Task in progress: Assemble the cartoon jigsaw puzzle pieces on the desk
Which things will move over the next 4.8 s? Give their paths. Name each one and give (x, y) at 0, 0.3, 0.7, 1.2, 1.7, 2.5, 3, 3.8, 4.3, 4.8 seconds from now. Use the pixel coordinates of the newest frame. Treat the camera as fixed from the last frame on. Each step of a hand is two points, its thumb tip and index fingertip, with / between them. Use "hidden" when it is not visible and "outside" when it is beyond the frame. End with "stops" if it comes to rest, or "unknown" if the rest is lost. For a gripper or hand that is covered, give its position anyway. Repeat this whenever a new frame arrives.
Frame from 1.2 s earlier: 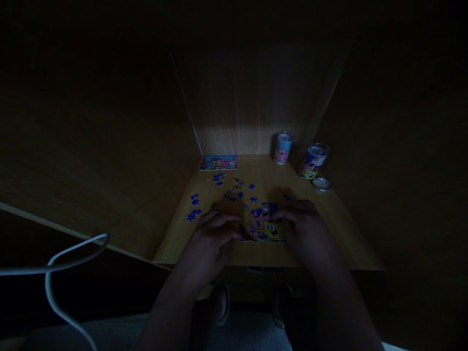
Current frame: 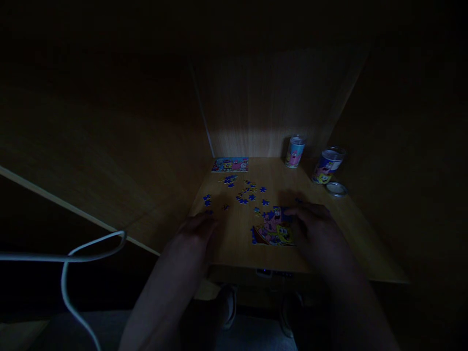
small jigsaw puzzle piece: (225, 208) (225, 208) (232, 212) (240, 222) (242, 226) (242, 226) (252, 223) (241, 216) (251, 220) (254, 226)
left hand: (199, 241)/(219, 230) (219, 221)/(223, 210) (227, 219)/(233, 214) (233, 221)/(236, 225) (233, 222)/(241, 222) (238, 225)/(241, 229) (245, 223)/(252, 221) (236, 218)/(243, 219) (245, 225)/(253, 225) (247, 228)/(257, 227)

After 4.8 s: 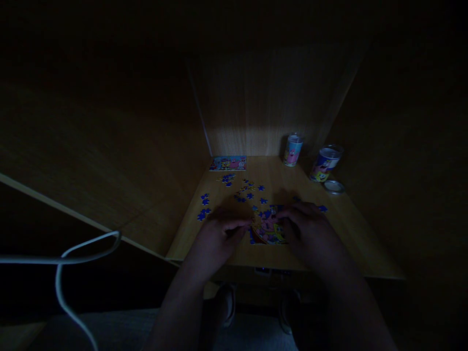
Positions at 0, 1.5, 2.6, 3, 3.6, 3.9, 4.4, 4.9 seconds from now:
left hand: (245, 227)/(255, 225) (243, 229)/(258, 231) (245, 232)/(258, 235) (230, 223)/(245, 223) (244, 231)/(255, 236) (239, 226)/(252, 226) (251, 228)/(250, 228) (247, 227)/(249, 227)
right hand: (286, 221)/(276, 220) (285, 221)/(276, 220) (275, 231)/(267, 228) (272, 234)/(266, 235) stops

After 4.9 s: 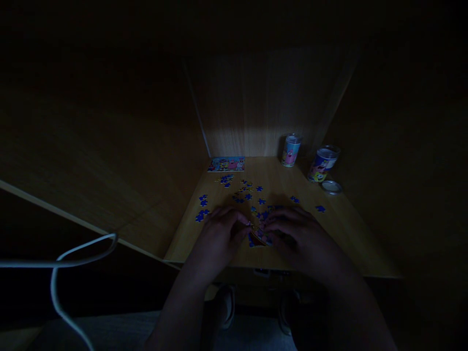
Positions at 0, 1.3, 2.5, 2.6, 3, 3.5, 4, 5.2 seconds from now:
left hand: (246, 228)/(248, 228) (242, 223)/(245, 226) (245, 224)/(252, 223) (246, 224)/(254, 224) (247, 224)/(254, 227) (246, 226)/(255, 224) (247, 223)/(252, 219) (250, 223)/(259, 224)

